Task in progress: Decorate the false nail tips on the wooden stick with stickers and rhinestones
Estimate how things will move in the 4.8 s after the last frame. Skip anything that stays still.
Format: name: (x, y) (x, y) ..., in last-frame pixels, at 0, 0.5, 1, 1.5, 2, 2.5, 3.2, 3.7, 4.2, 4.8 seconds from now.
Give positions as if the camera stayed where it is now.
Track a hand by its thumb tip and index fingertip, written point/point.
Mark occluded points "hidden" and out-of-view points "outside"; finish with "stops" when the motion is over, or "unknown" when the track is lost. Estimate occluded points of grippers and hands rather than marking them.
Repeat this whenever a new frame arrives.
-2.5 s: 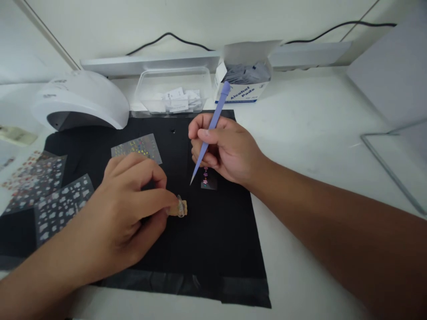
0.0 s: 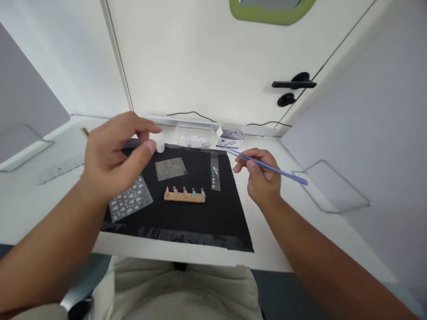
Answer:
purple tweezers: (268, 167) (250, 166) (251, 164) (251, 163) (250, 164) stops
white floral sticker sheet: (131, 199) (131, 199) (131, 199) (133, 198) (132, 195) (152, 148) (160, 166) (156, 166) stops
left hand: (152, 139)/(162, 135) (147, 151)/(149, 154) (143, 176)/(142, 169) (144, 193)/(146, 167) (137, 178)/(138, 178) (150, 150)/(150, 156) (160, 179)/(157, 183) (152, 153)/(148, 159) (114, 161)/(105, 153) (109, 164)/(105, 157)
right hand: (245, 158)/(244, 155) (232, 161)/(230, 162) (230, 160)/(228, 160) (230, 159)/(229, 160) (230, 160)/(228, 161) (229, 161)/(228, 162) (228, 164)/(227, 164) stops

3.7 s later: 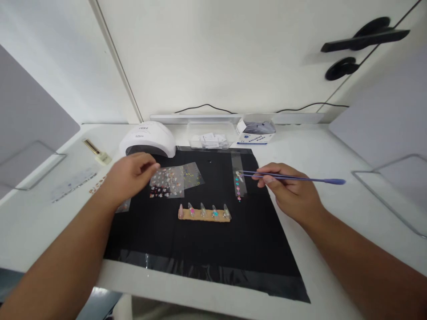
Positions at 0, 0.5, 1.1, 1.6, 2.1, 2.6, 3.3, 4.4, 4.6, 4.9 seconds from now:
multicolored sticker sheets: (100, 188) (100, 188) (106, 195) (106, 189) (104, 176) (155, 176) (159, 180) (156, 186) stops
left hand: (157, 165)/(155, 170) (119, 174)/(111, 164) (116, 177)/(113, 168) (117, 171)/(114, 167) (112, 154)/(111, 157) (158, 157)/(156, 151) (152, 166)/(154, 154) (152, 171)/(154, 172) stops

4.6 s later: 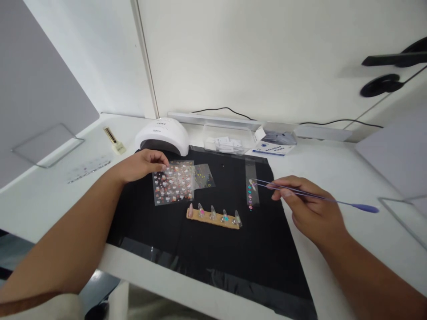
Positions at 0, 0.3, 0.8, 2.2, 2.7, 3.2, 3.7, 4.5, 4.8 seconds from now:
purple tweezers: (316, 196) (317, 197) (315, 199) (309, 201) (313, 200) (314, 199) (309, 200) (307, 205) (308, 206)
left hand: (167, 168)/(167, 169) (167, 167)/(167, 169) (170, 169)/(167, 169) (83, 115)/(75, 105) (87, 166)/(85, 161) (88, 168)/(85, 164) (89, 167)/(88, 162) (216, 194)/(210, 194) (210, 195)/(210, 190)
right hand: (277, 186)/(271, 184) (277, 186)/(271, 184) (278, 188)/(271, 186) (275, 190)/(265, 184) (277, 188)/(266, 183) (275, 189)/(264, 184) (276, 191)/(266, 186) (276, 196)/(266, 192) (277, 195)/(267, 192)

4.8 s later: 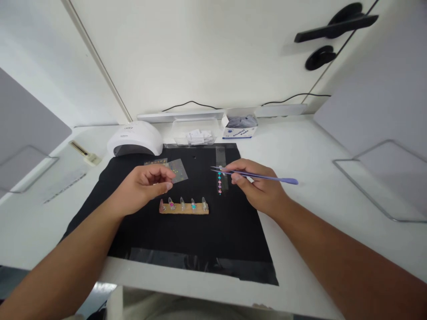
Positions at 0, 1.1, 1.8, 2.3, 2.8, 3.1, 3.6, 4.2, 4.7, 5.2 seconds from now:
purple tweezers: (255, 176) (260, 175) (259, 170) (240, 188) (237, 209) stops
clear strip of flower charms: (221, 171) (221, 171) (221, 171) (221, 171) (221, 171) (221, 171) (220, 170) (215, 171) (212, 170) (201, 173)
left hand: (172, 184)/(173, 180) (164, 175)/(163, 168) (166, 179)/(166, 180) (167, 178)/(167, 174) (169, 180)/(169, 183) (167, 184)/(171, 186) (166, 186)/(169, 187) (157, 182)/(163, 179) (163, 176)/(163, 173) (165, 175)/(166, 174)
right hand: (232, 172)/(224, 171) (237, 171)/(230, 169) (250, 163)/(239, 160) (249, 180)/(237, 182) (247, 182)/(234, 183) (241, 178)/(227, 173) (219, 178)/(225, 173) (217, 181)/(222, 177) (215, 182)/(220, 175) (216, 183)/(210, 183)

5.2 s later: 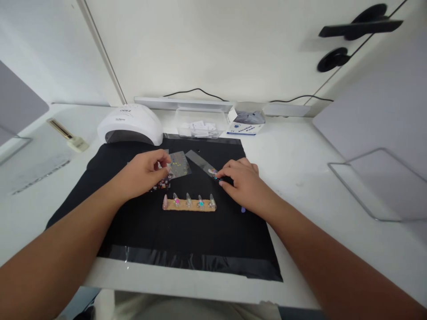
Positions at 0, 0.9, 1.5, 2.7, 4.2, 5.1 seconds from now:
clear strip of flower charms: (207, 169) (209, 175) (238, 151) (235, 155) (222, 214) (225, 253)
small piece of colored rhinestones: hidden hidden hidden hidden (228, 209) (220, 246)
left hand: (169, 168)/(169, 167) (173, 163)/(174, 159) (160, 185)/(165, 192) (169, 198)/(177, 204) (178, 190)/(191, 169) (206, 240)/(217, 241)
right hand: (221, 180)/(215, 179) (219, 181)/(221, 181) (246, 161)/(249, 166) (244, 164)/(246, 168) (245, 222)/(250, 222) (237, 266)/(239, 274)

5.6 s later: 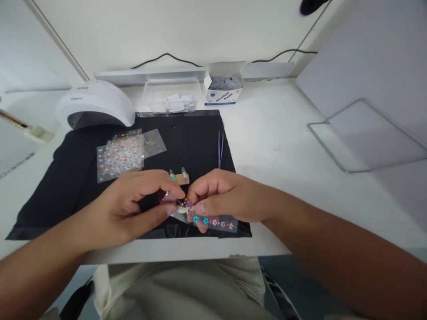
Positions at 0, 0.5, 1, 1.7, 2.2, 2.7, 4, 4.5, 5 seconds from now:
clear strip of flower charms: (193, 215) (182, 172) (178, 180) (188, 181) (189, 181) (189, 176) (187, 168) (202, 151) (184, 134)
small piece of colored rhinestones: (185, 204) (195, 181) (187, 188) (186, 192) (185, 194) (186, 192) hidden (151, 151) (172, 172)
right hand: (193, 211)/(193, 219) (191, 186)/(192, 199) (187, 193)/(202, 212) (186, 198)/(194, 214) (189, 198)/(191, 213) (188, 197)/(201, 216) (196, 168)/(202, 189) (206, 147)/(212, 153) (181, 184)/(176, 172)

